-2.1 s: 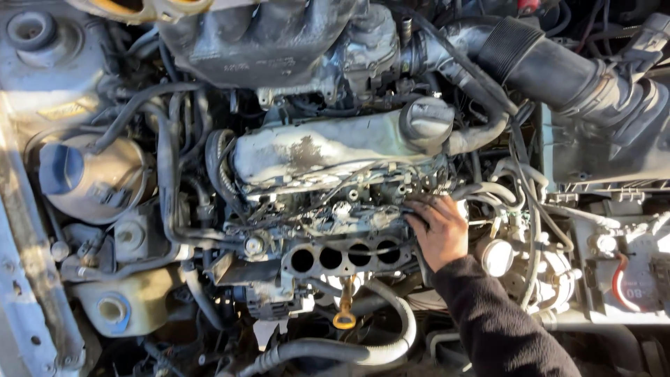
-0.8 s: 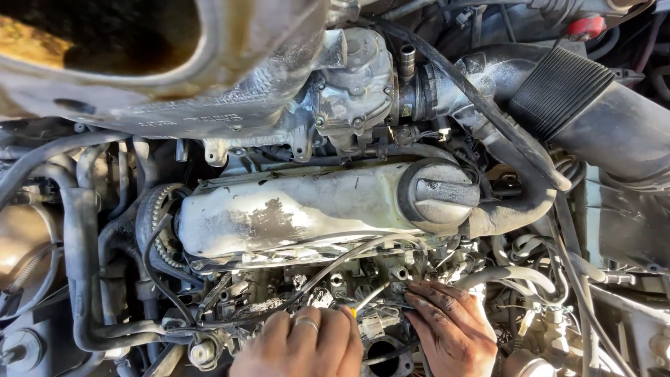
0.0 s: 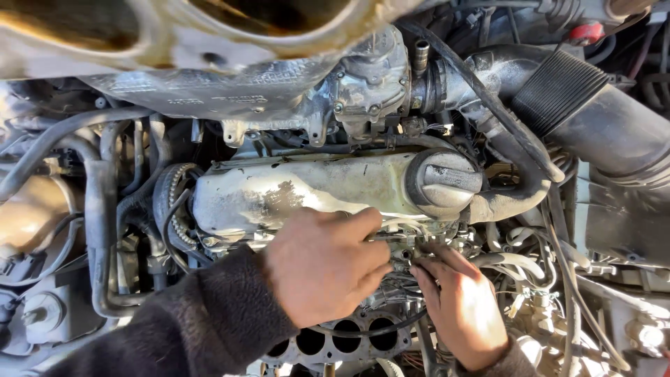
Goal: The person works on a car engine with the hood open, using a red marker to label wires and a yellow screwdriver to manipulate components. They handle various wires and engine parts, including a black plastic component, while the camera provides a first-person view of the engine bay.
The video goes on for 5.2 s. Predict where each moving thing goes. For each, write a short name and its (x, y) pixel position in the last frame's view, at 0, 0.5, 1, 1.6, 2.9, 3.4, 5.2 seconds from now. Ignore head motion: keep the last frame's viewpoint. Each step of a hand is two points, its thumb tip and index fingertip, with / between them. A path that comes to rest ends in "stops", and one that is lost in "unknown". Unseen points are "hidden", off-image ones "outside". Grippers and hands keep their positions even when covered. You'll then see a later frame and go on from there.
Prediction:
yellow-handled screwdriver: (361, 251) (342, 268) (345, 285) (330, 294) (329, 356) outside hidden
left hand: (370, 262)/(353, 264) (378, 233)/(355, 281) (380, 253)/(364, 297) (357, 255)/(351, 302) (361, 324)/(352, 370) outside unknown
right hand: (416, 273)/(419, 262) (414, 276)/(419, 271) (409, 279)/(420, 272) (405, 273)/(424, 272) (404, 250)/(414, 243) (424, 252)/(421, 247) (400, 300)/(418, 261)

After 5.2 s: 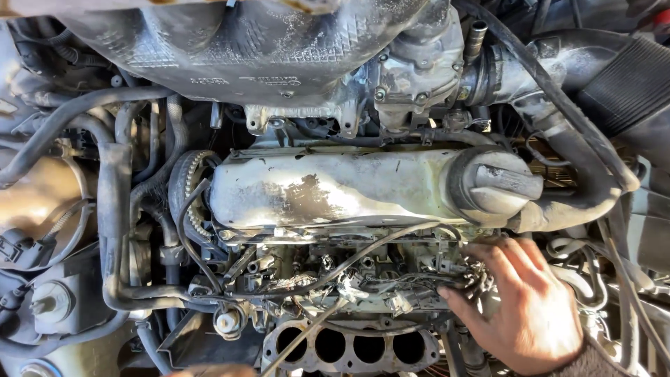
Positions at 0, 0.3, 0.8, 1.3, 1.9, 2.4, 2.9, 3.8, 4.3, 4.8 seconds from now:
yellow-handled screwdriver: hidden (316, 311) (338, 292) (347, 304) (350, 312) (335, 280) (274, 272) (275, 267) (273, 266) (264, 286)
right hand: (445, 291)/(465, 252) (368, 330)/(384, 271) (361, 330)/(381, 281) (361, 328)/(383, 283) (360, 322)/(379, 282) (364, 328)/(379, 283) (377, 294)/(383, 279) (381, 280)/(389, 268) (374, 272)/(391, 263) (395, 260)/(409, 261)

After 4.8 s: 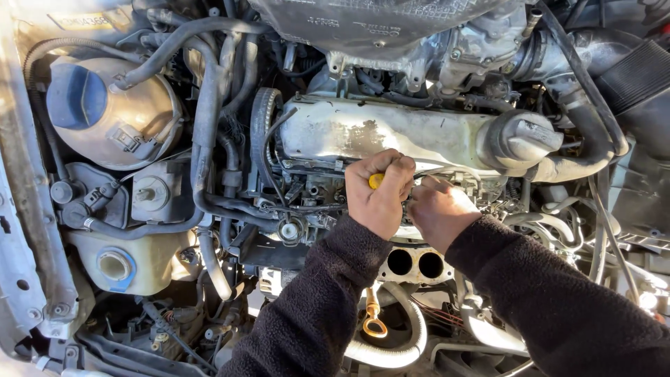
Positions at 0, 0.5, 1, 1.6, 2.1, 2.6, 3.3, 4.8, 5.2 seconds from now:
yellow-handled screwdriver: (378, 182) (368, 202) (369, 200) (351, 202) (358, 189) (348, 179) (356, 171) (371, 184) (379, 193)
left hand: (412, 165)/(394, 195) (400, 178)/(375, 211) (399, 179)/(389, 208) (380, 180)/(378, 208) (389, 169)/(378, 201) (375, 165)/(366, 187) (381, 157)/(375, 178) (407, 164)/(383, 194) (425, 171)/(393, 208)
right hand: (422, 213)/(434, 214) (412, 221)/(424, 223) (416, 221)/(422, 221) (415, 219)/(419, 212) (414, 223)/(419, 215) (416, 223)/(419, 215) (415, 222)/(417, 214) (411, 210)/(420, 212) (423, 207)/(433, 206)

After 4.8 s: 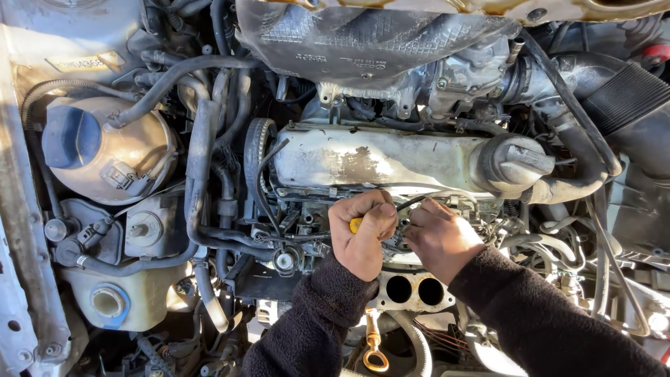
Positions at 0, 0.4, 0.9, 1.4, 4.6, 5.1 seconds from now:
yellow-handled screwdriver: (359, 225) (365, 240) (270, 371) (254, 360) outside outside
left hand: (394, 204)/(371, 235) (409, 224)/(380, 257) outside (300, 371)/(280, 372) unknown
right hand: (404, 237)/(413, 239) (416, 236)/(426, 234) (418, 229)/(424, 217) (424, 253)/(418, 220) unknown

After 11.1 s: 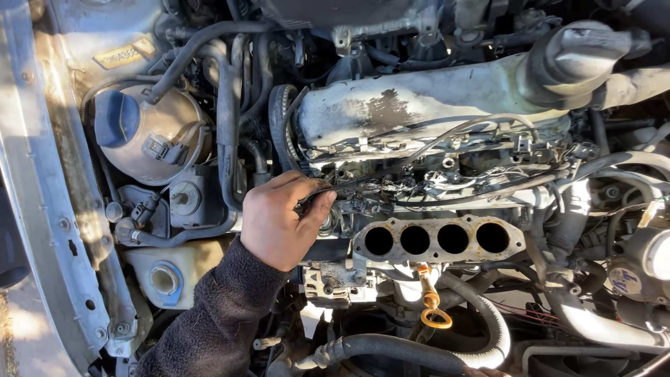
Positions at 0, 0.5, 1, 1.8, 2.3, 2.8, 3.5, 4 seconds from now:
thin black hose: (445, 201) (446, 198) (452, 201) (444, 200) (409, 197) (407, 186) (421, 206) (421, 206)
left hand: (329, 187)/(327, 179) (325, 213)/(323, 211) (324, 218)/(314, 211) (334, 206)/(326, 187) (330, 198)/(328, 190) (333, 187)/(330, 182) (350, 205)/(364, 195) (349, 192)/(361, 185)

